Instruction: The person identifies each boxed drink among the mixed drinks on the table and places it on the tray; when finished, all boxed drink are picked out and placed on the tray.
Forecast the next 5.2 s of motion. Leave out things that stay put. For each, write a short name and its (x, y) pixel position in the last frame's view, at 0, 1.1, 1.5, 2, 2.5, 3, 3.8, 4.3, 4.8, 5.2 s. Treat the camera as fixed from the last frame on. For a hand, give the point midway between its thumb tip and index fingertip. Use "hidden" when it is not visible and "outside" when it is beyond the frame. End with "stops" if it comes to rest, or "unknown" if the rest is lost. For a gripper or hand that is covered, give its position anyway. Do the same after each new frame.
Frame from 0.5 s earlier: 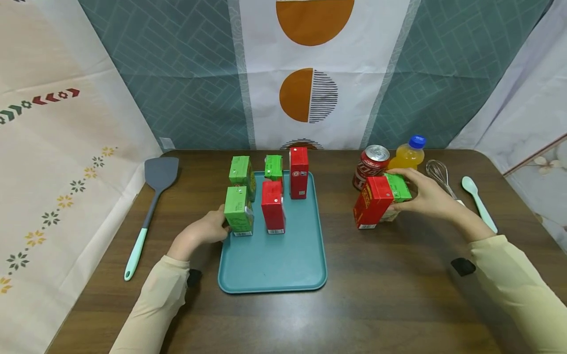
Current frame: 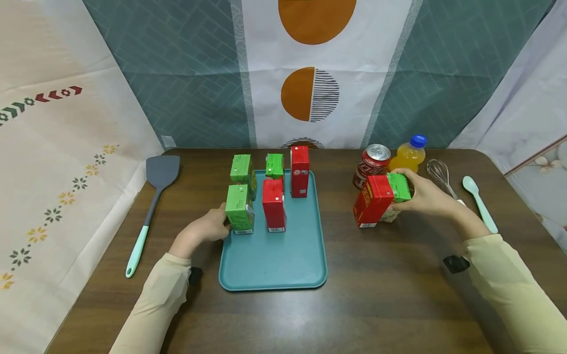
green juice carton with fruit print: (396, 195) (430, 201) (412, 199) (356, 196) (321, 195) (304, 202) stops
red drink carton: (372, 202) (372, 202) (372, 202) (372, 202) (372, 202) (372, 202) (372, 202) (372, 202) (372, 202) (361, 197)
right hand: (389, 190) (434, 197) (416, 195) (359, 188) (319, 188) (300, 196) (307, 196) (344, 190) (369, 187) (368, 190)

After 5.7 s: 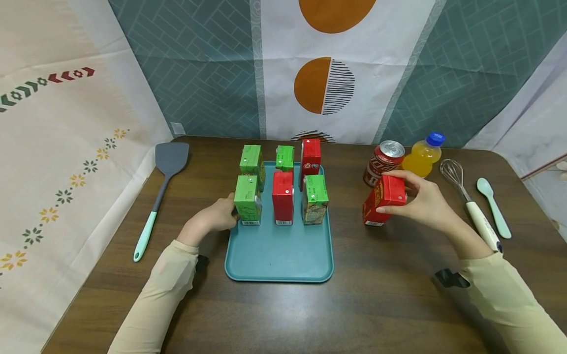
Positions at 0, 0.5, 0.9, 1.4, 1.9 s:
red drink carton: (384, 201) (365, 210) (330, 226) (277, 242) hidden
right hand: (381, 192) (363, 203) (326, 220) (266, 236) unknown

